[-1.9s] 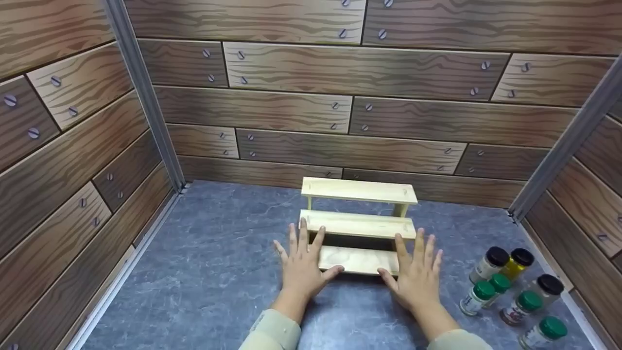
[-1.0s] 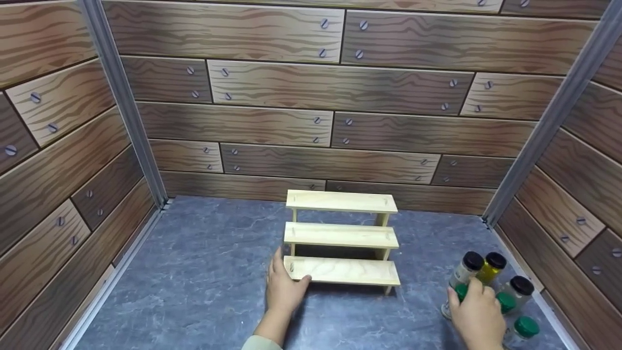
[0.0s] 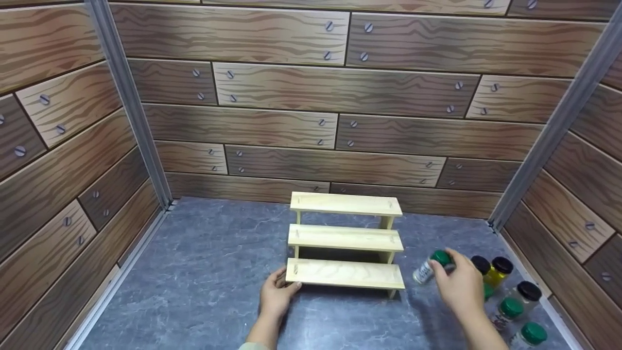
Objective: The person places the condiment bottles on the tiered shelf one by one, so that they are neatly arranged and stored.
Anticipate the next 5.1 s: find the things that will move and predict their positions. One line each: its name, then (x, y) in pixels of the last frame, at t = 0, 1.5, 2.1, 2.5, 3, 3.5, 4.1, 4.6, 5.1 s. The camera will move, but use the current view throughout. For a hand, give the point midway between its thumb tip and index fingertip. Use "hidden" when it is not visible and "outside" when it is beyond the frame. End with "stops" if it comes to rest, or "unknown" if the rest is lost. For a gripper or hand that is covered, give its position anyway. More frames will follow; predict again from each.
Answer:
green-capped spice bottle with pale contents: (431, 266) (319, 187) stops
green-capped spice bottle with olive-brown contents: (488, 292) (488, 292) (488, 292) (488, 292) (488, 292) (488, 292) (474, 297) (468, 272) (413, 217)
right hand: (444, 257) (328, 175) (324, 176) (330, 180) (439, 226) (489, 273) (483, 293) (475, 267) (425, 212)

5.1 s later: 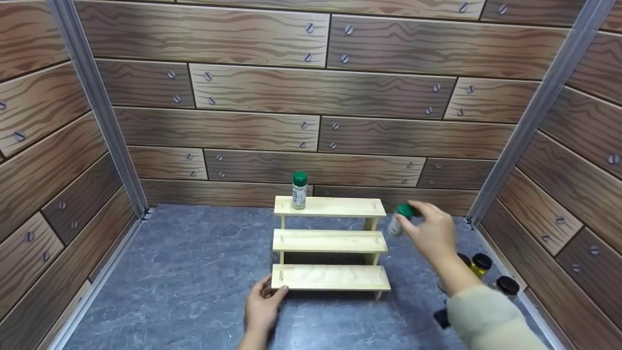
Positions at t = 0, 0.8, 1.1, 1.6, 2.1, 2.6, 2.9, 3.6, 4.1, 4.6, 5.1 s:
green-capped spice bottle with olive-brown contents: (399, 220) (341, 194) (331, 194) (324, 191) stops
green-capped bottle of red spice: (488, 302) (488, 302) (488, 302) (488, 302) (488, 302) (488, 302) (488, 302) (488, 302) (487, 308) (488, 309) (460, 278)
right hand: (408, 212) (351, 184) (340, 183) (332, 180) (329, 180) (366, 191) (401, 216) (490, 278) (492, 299) (491, 303) (467, 273)

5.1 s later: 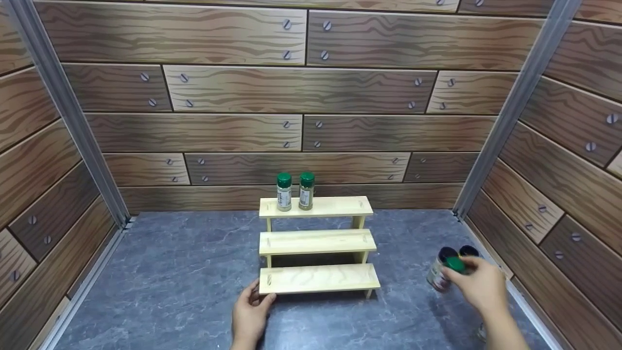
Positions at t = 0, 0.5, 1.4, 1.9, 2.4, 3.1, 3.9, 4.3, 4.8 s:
green-capped bottle of red spice: (447, 273) (383, 223) (333, 192) stops
green-capped spice bottle with white label: (482, 332) (482, 332) (482, 332) (482, 332) (482, 332) (482, 332) (482, 332) (493, 323) (489, 322)
right hand: (454, 266) (394, 216) (342, 183) (340, 183) (349, 189) (430, 204) (510, 299) (501, 314) (498, 315)

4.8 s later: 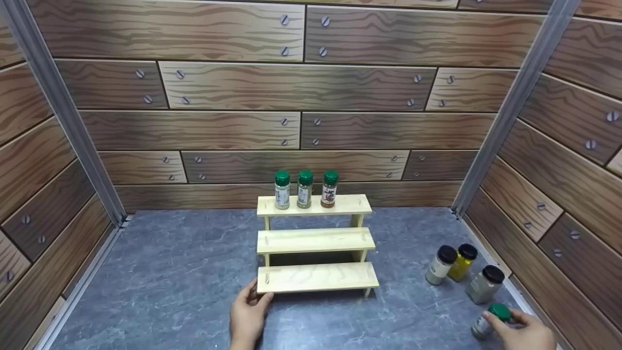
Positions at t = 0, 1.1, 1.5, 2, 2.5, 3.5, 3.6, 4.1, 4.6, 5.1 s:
green-capped spice bottle with white label: (490, 322) (370, 192) (354, 187) stops
black-capped jar of gray spice: (485, 285) (485, 285) (485, 285) (485, 285) (485, 285) (485, 285) (484, 287) (482, 288) (481, 256) (383, 230)
right hand: (497, 313) (379, 187) (363, 178) (361, 179) (399, 177) (502, 263) (497, 269) (495, 279) (486, 248) (389, 225)

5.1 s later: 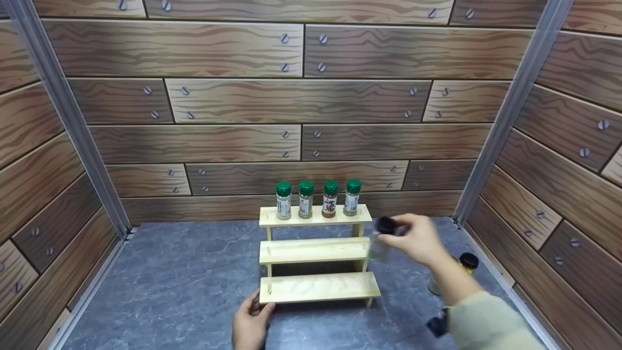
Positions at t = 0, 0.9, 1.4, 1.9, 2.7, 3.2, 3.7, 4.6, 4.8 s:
black-capped jar of gray spice: (381, 238) (295, 239) (290, 239) stops
black-capped jar of off-white powder: (434, 286) (434, 286) (434, 286) (434, 286) (434, 286) (439, 274) (440, 274) (410, 244) (389, 232)
right hand: (389, 234) (303, 234) (298, 232) (318, 227) (436, 226) (453, 258) (452, 267) (417, 241) (399, 229)

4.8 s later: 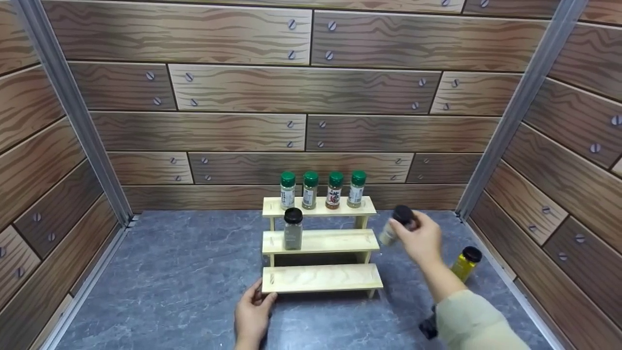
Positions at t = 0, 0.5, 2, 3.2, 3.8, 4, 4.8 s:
black-capped jar of off-white powder: (395, 225) (348, 221) (325, 225) stops
black-capped jar of yellow spice: (466, 263) (466, 263) (466, 263) (465, 265) (464, 264) (464, 264) (417, 230)
right hand: (403, 222) (356, 215) (374, 211) (475, 254) (476, 257) (477, 258) (429, 226)

